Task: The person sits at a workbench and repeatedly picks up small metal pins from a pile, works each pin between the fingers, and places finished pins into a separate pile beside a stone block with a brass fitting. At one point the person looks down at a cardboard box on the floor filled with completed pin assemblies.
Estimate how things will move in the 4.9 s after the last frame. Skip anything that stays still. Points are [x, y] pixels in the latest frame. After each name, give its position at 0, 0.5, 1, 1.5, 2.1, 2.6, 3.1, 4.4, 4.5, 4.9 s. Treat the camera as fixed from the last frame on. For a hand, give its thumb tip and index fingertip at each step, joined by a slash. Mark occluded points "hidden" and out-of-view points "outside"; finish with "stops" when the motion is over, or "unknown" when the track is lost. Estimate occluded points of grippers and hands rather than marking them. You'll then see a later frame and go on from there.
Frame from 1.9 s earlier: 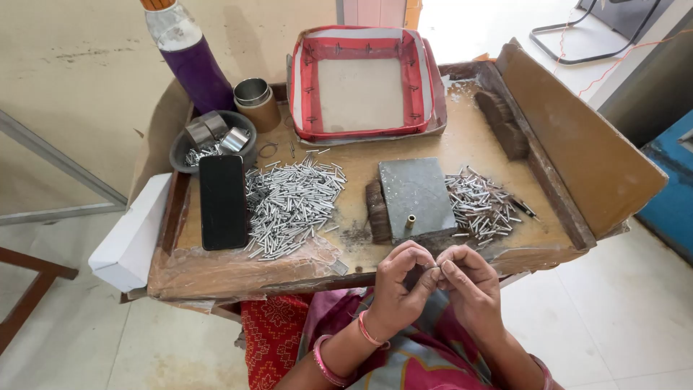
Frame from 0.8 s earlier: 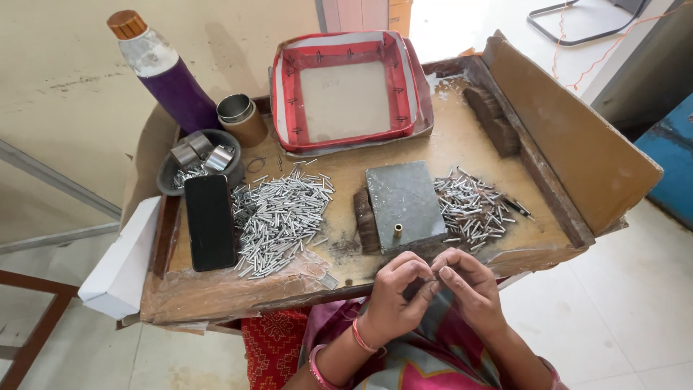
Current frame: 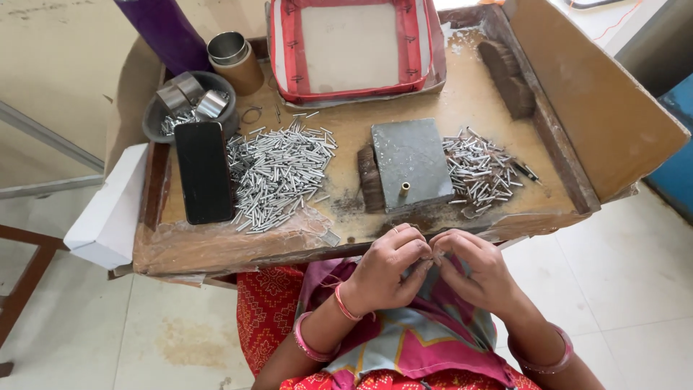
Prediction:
small silver metal pin: hidden hidden hidden hidden hidden hidden hidden [414, 255] [411, 260] [398, 263]
small tuft of brown bristles: [432, 255] [419, 257] [407, 260] [393, 263] [470, 230] [471, 224] [471, 223] hidden hidden hidden
left hand: [427, 265]/[427, 257] [323, 215]/[318, 217] [331, 220]/[326, 221] [391, 270]/[389, 265] [368, 239]/[358, 207] [334, 206]/[341, 196] [313, 196]/[316, 187] [401, 256]/[403, 250] [398, 260]/[401, 255] [383, 269]/[385, 257]
right hand: [441, 259]/[441, 250] [380, 230]/[378, 221] [376, 230]/[367, 210] [403, 272]/[397, 258] [482, 219]/[481, 218] [479, 217]/[479, 215] [478, 218]/[478, 216] [430, 241]/[421, 242] [423, 247]/[417, 249] [411, 263]/[400, 248]

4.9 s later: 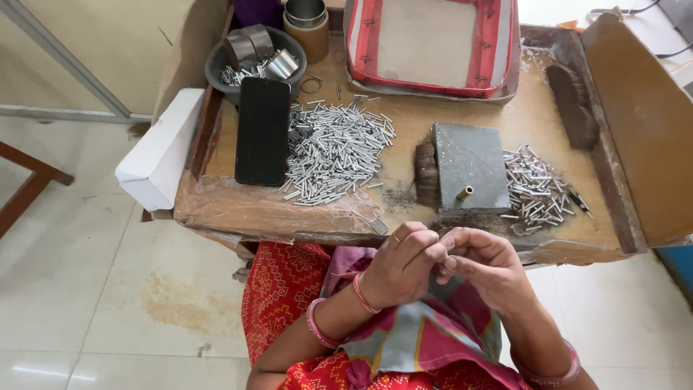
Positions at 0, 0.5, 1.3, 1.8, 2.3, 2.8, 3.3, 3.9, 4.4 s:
small silver metal pin: [446, 256] [424, 242] [429, 248] [436, 253] [436, 255] [438, 255] [441, 257] stops
left hand: [434, 259]/[443, 246] [416, 247]/[410, 242] [423, 251]/[415, 247] [429, 255]/[421, 252] [432, 256]/[419, 254] [433, 257]/[422, 255] [438, 254]/[428, 255] [440, 253]/[430, 249] [447, 255]/[435, 249]
right hand: [454, 259]/[446, 242] [446, 250]/[442, 245] [439, 253]/[438, 240] [444, 258]/[448, 241] [441, 257]/[447, 250] [443, 258]/[448, 252] [452, 261]/[456, 254] [450, 262]/[455, 249] [447, 263]/[449, 248]

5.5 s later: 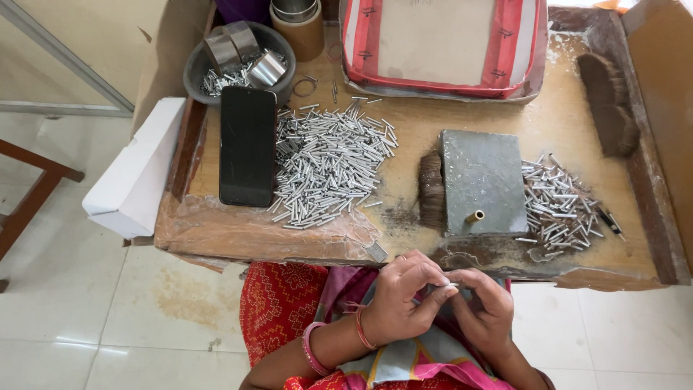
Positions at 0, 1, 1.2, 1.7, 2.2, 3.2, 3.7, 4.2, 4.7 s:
small silver metal pin: [450, 285] [452, 288] [458, 291] [459, 299] [468, 311] [471, 318] hidden hidden hidden
left hand: [453, 290]/[441, 283] [458, 289]/[443, 284] [456, 289]/[443, 288] [461, 299]/[449, 299] [470, 311]/[453, 310] [478, 330]/[458, 323] [462, 198]/[463, 182] [430, 195]/[430, 181] [426, 162]/[436, 156]
right hand: [451, 291]/[452, 276] [466, 289]/[467, 280] [468, 293]/[472, 287] [468, 303]/[474, 299] [475, 312]/[482, 308] [481, 322]/[483, 317] [543, 234]/[550, 228] [469, 228]/[469, 207] [474, 235]/[477, 220]

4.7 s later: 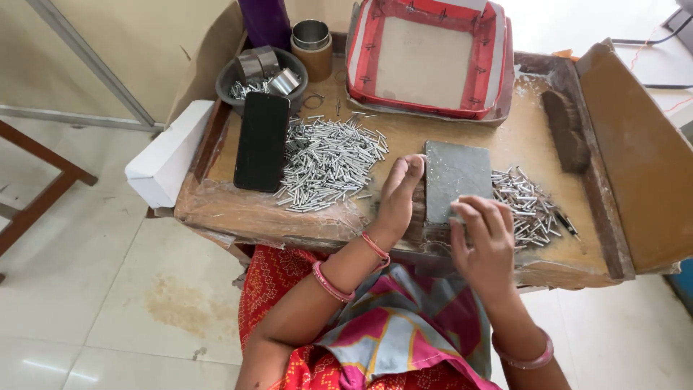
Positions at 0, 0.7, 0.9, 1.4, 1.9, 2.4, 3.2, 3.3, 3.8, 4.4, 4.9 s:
left hand: [416, 159]/[426, 160] [409, 158]/[426, 160] [410, 156]/[426, 157] [410, 156]/[428, 159] [411, 160]/[427, 163] [408, 211]/[410, 202] [418, 223]/[417, 217] [414, 223]/[419, 215] [414, 224]/[415, 194] [454, 270]/[460, 267] [455, 262]/[452, 265]
right hand: [455, 219]/[457, 204] [455, 215]/[444, 201] [454, 211]/[443, 194] [423, 234]/[425, 220] [426, 216]/[426, 204] [422, 218]/[421, 209] [442, 261]/[442, 252] [441, 261]/[440, 254] [437, 266]/[437, 258] [467, 271]/[460, 266] [465, 271]/[468, 261]

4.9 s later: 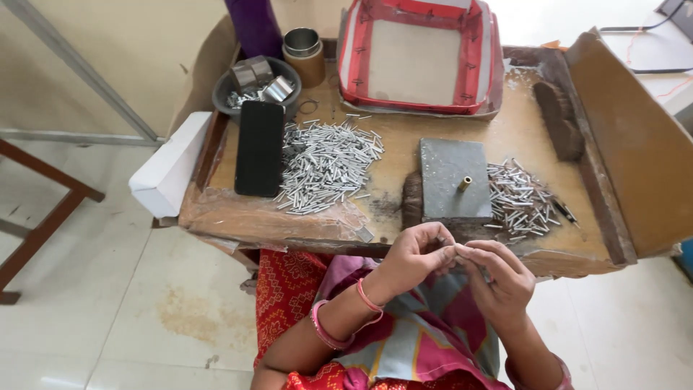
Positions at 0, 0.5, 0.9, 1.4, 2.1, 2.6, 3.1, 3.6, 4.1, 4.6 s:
small silver metal pin: hidden hidden [430, 222] [465, 249] [473, 266] [474, 263] [474, 264] [469, 260] stops
left hand: [453, 249]/[450, 252] [366, 197]/[365, 196] [420, 224]/[425, 216] [455, 245]/[461, 235] [460, 271]/[472, 261] [469, 266]/[460, 262] [468, 266]/[460, 261] [462, 260]/[456, 259] stops
right hand: [464, 258]/[466, 247] [471, 241]/[470, 236] [474, 238]/[475, 234] [477, 243]/[469, 242] [485, 269]/[479, 254] [493, 273]/[490, 265] [490, 270]/[488, 264] [477, 268]/[478, 258] [482, 266]/[482, 254] [474, 264]/[479, 254]

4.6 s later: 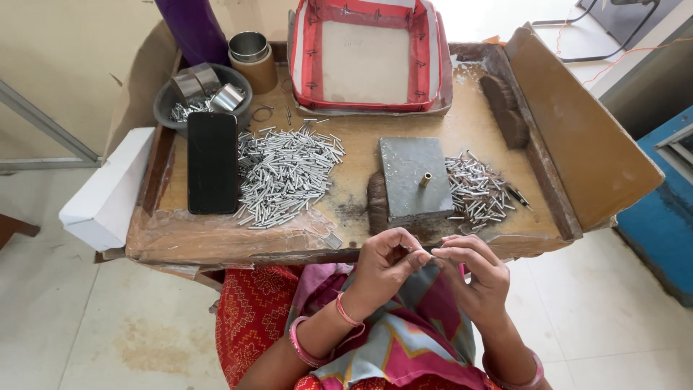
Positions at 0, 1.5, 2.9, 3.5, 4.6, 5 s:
left hand: [428, 254]/[419, 257] [421, 246]/[414, 253] [364, 176]/[376, 170] [370, 224]/[372, 209] [370, 221]/[366, 180] [376, 223]/[384, 207]
right hand: [437, 259]/[440, 249] [430, 249]/[436, 245] [383, 217]/[379, 210] [381, 220]/[381, 214] [406, 263]/[404, 253] [408, 256]/[410, 249]

